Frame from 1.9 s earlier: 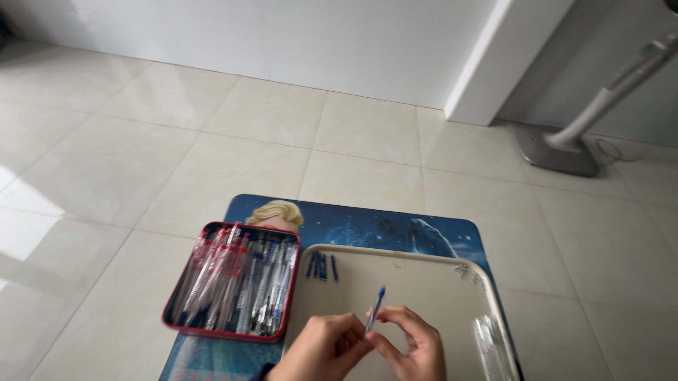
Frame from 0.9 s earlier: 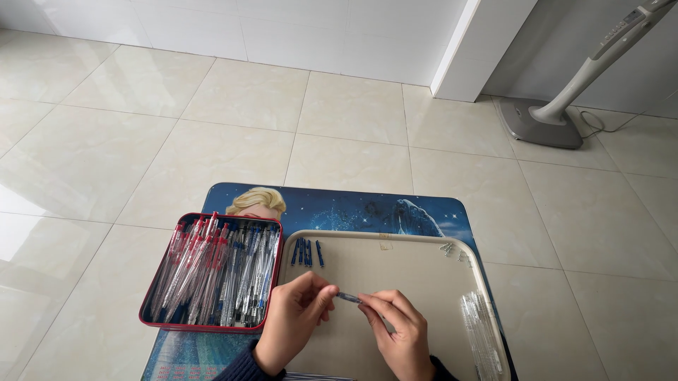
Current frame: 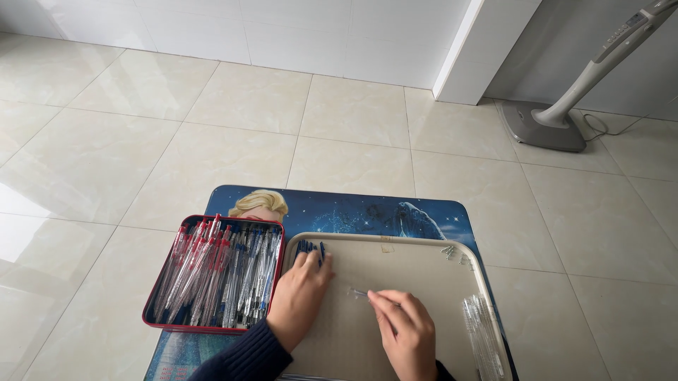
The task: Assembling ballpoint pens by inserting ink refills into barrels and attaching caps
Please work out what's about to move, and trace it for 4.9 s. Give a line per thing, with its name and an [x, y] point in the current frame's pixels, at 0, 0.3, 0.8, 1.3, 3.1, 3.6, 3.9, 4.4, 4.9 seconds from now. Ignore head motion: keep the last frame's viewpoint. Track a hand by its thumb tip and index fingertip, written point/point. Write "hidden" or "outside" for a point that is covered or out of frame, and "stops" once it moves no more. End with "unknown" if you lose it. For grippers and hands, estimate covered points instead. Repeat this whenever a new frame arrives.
clear pen barrel: [366, 295] [359, 315] [402, 319] [379, 341] hidden hidden hidden hidden hidden
clear pen barrel: hidden hidden hidden hidden hidden hidden hidden [357, 314] [377, 332]
left hand: [323, 277]/[326, 259] [336, 315]/[350, 314] [328, 340]/[334, 343] [330, 344]/[336, 343] [302, 353]/[299, 351] [248, 267]/[243, 255] [243, 262]/[241, 259] [359, 337]/[356, 332] [339, 322]/[337, 313]
right hand: [374, 308]/[370, 296] [373, 329]/[365, 321] [419, 333]/[406, 321] [366, 345]/[360, 338] unknown

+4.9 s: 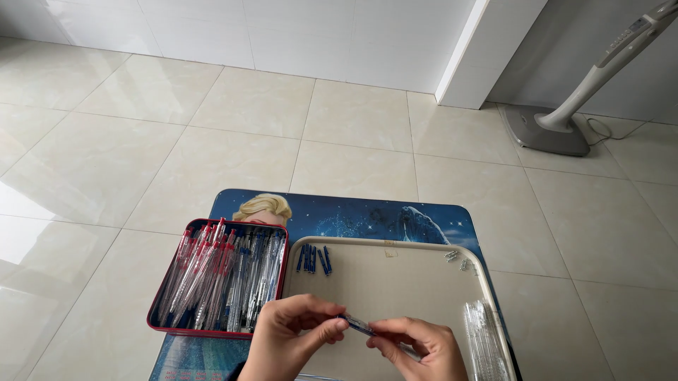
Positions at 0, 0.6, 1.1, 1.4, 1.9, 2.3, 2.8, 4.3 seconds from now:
clear pen barrel: [383, 338] [378, 329] [377, 328] [390, 321] [393, 320] [391, 320] [392, 315] [495, 298]
blue pen cap: [354, 323] [348, 317] [344, 317] [325, 271] [319, 258] [320, 256] [316, 265] [316, 265]
ink refill: hidden hidden hidden hidden hidden hidden [347, 321] [329, 373]
left hand: [345, 327]/[343, 318] [335, 313]/[331, 318] [331, 318]/[327, 319] [320, 282]/[322, 274] [313, 285]/[320, 265] [332, 278]/[331, 277] [338, 311]/[351, 327] outside/[326, 371]
right hand: [374, 349]/[370, 332] [374, 342]/[367, 329] [370, 338]/[364, 329] [383, 330]/[376, 319] [388, 329]/[381, 318] [385, 329]/[378, 317] [386, 331]/[370, 319] [479, 301]/[478, 291]

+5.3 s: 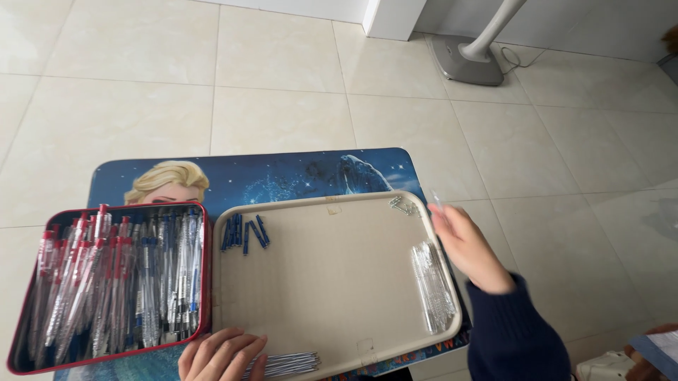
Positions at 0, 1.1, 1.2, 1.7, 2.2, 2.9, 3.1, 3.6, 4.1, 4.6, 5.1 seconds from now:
clear pen barrel: hidden hidden hidden hidden hidden [298, 330] [323, 324] [323, 323] [323, 313] [330, 301] [338, 301]
blue pen cap: hidden hidden hidden hidden hidden [276, 327] [296, 317] [299, 323] [259, 319] [268, 288] [251, 256]
left hand: [265, 353]/[265, 344] [180, 295]/[152, 295] [184, 284]/[158, 294] [152, 265]/[147, 268] [160, 253]/[160, 251] [292, 351]/[284, 345] [286, 341]/[278, 325] [287, 331]/[277, 337] [233, 329]/[232, 330] [255, 312]/[250, 305] [248, 290]/[256, 277]
right hand: [434, 226]/[430, 211] [354, 303]/[363, 255] [344, 307]/[350, 258] [348, 309]/[351, 265] [347, 311]/[342, 274] [325, 337]/[306, 320] [331, 325]/[314, 312] [325, 330]/[312, 319] [337, 321]/[322, 307] [344, 313]/[330, 297] [344, 314]/[343, 303]

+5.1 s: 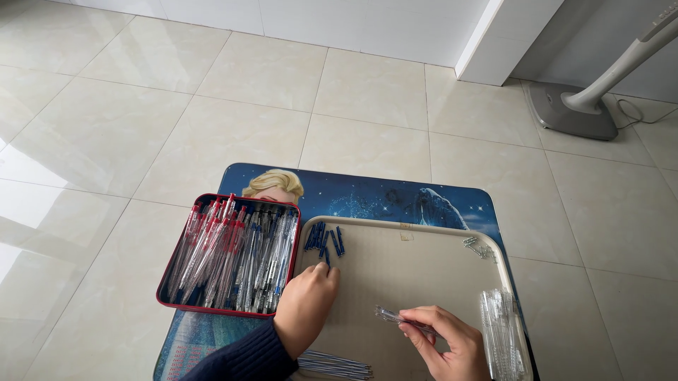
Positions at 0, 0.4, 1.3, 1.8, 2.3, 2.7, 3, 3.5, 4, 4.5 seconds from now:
clear pen barrel: [398, 317] [380, 318] [416, 343] [467, 300] [491, 246] [512, 258] [522, 317] [505, 324] hidden hidden
ink refill: hidden [367, 316] [361, 338] [344, 344] hidden hidden hidden hidden hidden hidden
left hand: [319, 287]/[328, 277] [357, 300]/[371, 300] [351, 343]/[354, 344] [329, 347]/[339, 346] [334, 365]/[335, 353] [332, 362]/[331, 353] [332, 360]/[329, 351] [329, 361]/[327, 349] [254, 258]/[240, 260] [252, 249]/[245, 254]
right hand: [403, 332]/[403, 320] [399, 332]/[388, 322] [406, 348]/[396, 319] [462, 307]/[455, 299] [483, 264]/[484, 262] [514, 277]/[514, 267] [521, 330]/[526, 320] [504, 333]/[514, 336] [443, 322]/[443, 309] [408, 333]/[408, 320]

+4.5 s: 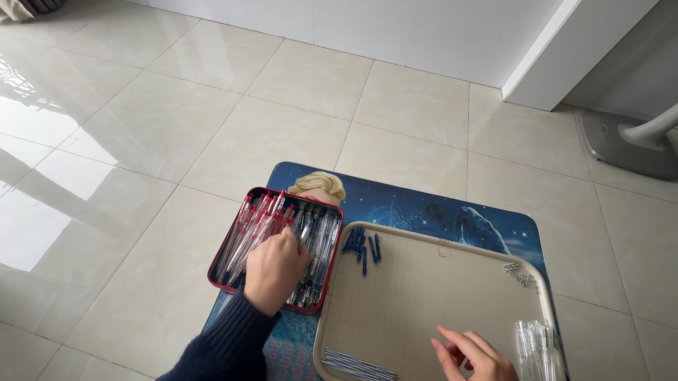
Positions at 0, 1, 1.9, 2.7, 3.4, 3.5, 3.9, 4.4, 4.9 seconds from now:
clear pen barrel: hidden [443, 350] [436, 336] [445, 331] [455, 336] [463, 337] [429, 354] [540, 294] [567, 310]
blue pen cap: hidden [405, 331] [391, 315] [371, 246] hidden hidden hidden hidden hidden
ink refill: hidden hidden hidden hidden [391, 330] [386, 326] [400, 339] [363, 333] [363, 338]
left hand: [296, 243]/[289, 247] [394, 333]/[396, 327] [380, 318]/[377, 314] [364, 270]/[370, 263] [386, 341]/[389, 340] [383, 338]/[386, 339] [386, 341]/[396, 338] [347, 332]/[353, 330] [338, 335]/[352, 338]
right hand: [438, 350]/[439, 336] [422, 360]/[424, 334] [421, 346]/[423, 333] [437, 342]/[434, 327] [452, 350]/[438, 338] [466, 353]/[452, 339] [424, 359]/[414, 340] [529, 295]/[534, 302] [568, 329]/[568, 311]

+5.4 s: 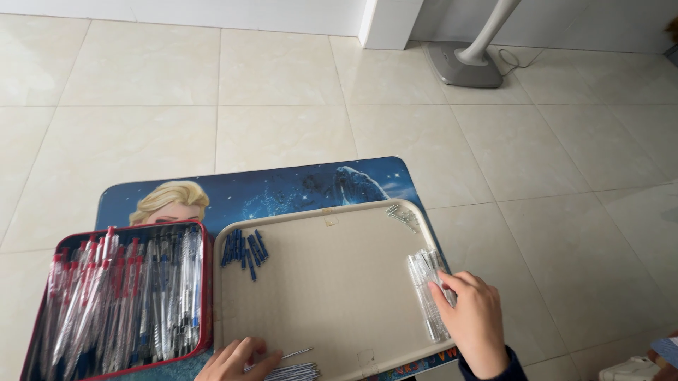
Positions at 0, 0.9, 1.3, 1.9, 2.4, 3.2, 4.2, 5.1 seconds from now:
clear pen barrel: hidden hidden hidden [122, 260] [335, 304] [357, 302] [366, 300] [365, 305]
blue pen cap: hidden hidden hidden hidden [276, 342] [302, 319] [255, 283] [245, 267]
ink refill: hidden hidden hidden hidden hidden hidden [315, 308] [294, 326]
left hand: [276, 364]/[269, 359] [151, 308]/[136, 318] [140, 311]/[134, 321] [145, 303]/[135, 306] [304, 346]/[310, 323] [290, 330]/[285, 332] [260, 302]/[250, 312] [274, 345]/[283, 335]
right hand: [435, 288]/[441, 276] [322, 317]/[315, 309] [328, 321]/[320, 320] [320, 320]/[312, 315] [331, 312]/[319, 304] [344, 309]/[335, 302] [346, 309]/[343, 297] [333, 311]/[324, 315]

